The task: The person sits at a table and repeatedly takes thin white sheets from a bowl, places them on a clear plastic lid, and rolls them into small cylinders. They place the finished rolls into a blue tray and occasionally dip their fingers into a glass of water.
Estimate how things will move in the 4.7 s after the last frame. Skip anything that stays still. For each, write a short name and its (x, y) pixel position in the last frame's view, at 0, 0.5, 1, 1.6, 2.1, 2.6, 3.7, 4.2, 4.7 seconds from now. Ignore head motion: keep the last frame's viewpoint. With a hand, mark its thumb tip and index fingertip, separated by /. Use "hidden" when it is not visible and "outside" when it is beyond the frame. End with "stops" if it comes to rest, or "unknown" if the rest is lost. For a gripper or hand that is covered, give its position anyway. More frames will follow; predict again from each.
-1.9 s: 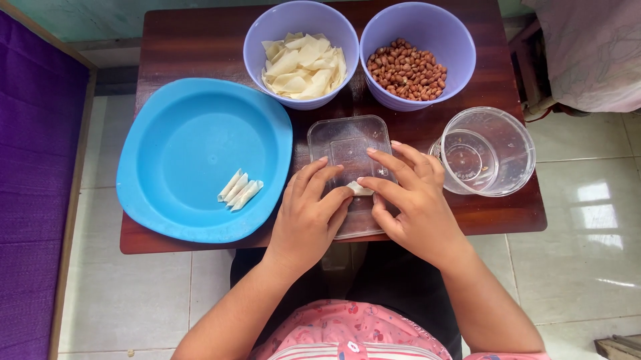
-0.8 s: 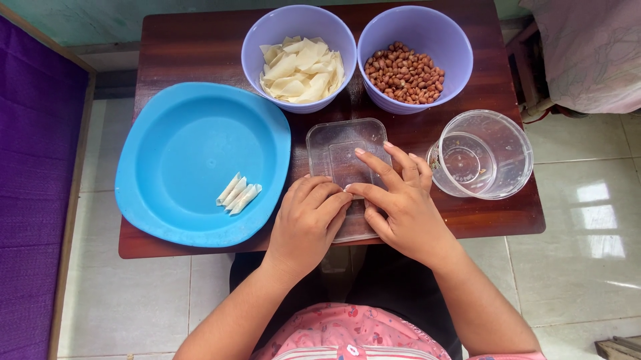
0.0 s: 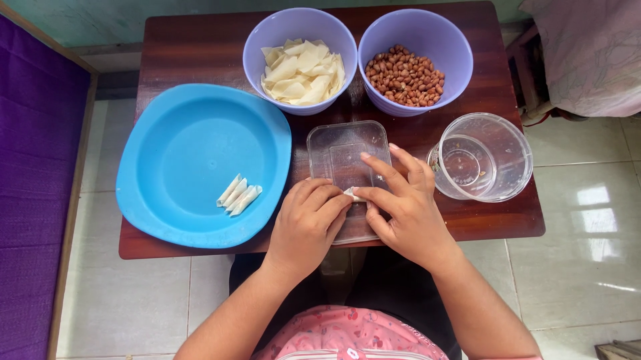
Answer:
right hand: (369, 201)/(356, 193) (357, 205)/(351, 186) (352, 198)/(352, 193) stops

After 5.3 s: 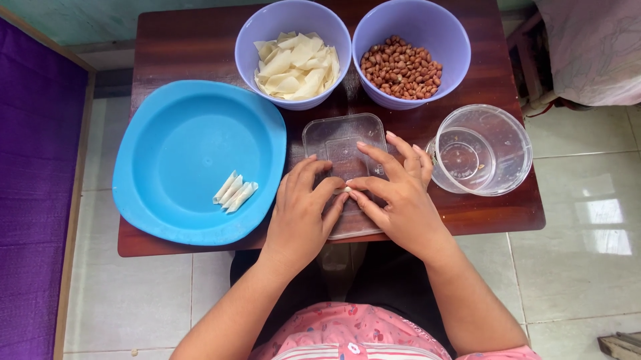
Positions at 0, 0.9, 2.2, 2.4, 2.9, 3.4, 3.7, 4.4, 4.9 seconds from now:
rolled white pastry wrapper: (348, 189) (347, 188) (345, 193) (347, 192) (345, 195) (234, 201) (182, 205) (195, 206) (203, 208)
left hand: (344, 197)/(343, 187) (343, 197)/(347, 178) (345, 197)/(343, 187) (344, 199)/(343, 187) (340, 199)/(342, 186) (233, 208)/(229, 199) (181, 212)/(176, 205) (189, 213)/(187, 211) (195, 216)/(192, 214)
right hand: (349, 192)/(350, 186) (351, 191)/(351, 186) (348, 196)/(348, 190) (347, 194)/(347, 188) (344, 197)/(344, 189) (240, 205)/(240, 198) (187, 206)/(188, 203) (200, 201)/(196, 199) (210, 205)/(208, 202)

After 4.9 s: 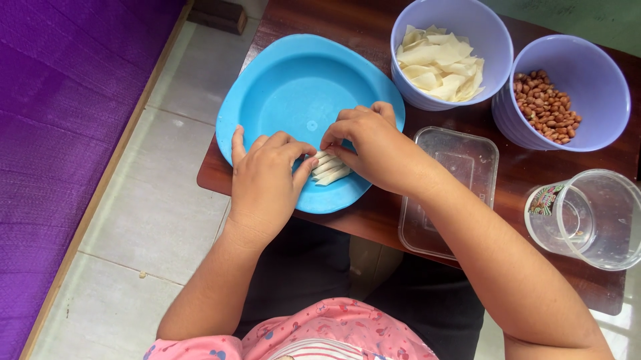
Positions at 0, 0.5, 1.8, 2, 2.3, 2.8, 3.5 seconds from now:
rolled white pastry wrapper: (322, 155) hidden (337, 142) stops
thin white pastry sheet: hidden hidden (502, 181) (491, 202) (484, 199) (497, 199) (496, 211)
left hand: (313, 160)/(308, 156) (353, 127)/(353, 115) (480, 186)/(503, 166) (470, 189)/(495, 156) (485, 182)/(503, 158) (509, 203)/(524, 176) (491, 198)/(508, 184)
right hand: (332, 155)/(330, 152) (415, 102)/(405, 84) (518, 192)/(519, 173) (500, 216)/(502, 207) (489, 219)/(490, 214) (497, 215)/(500, 211) (506, 217)/(525, 209)

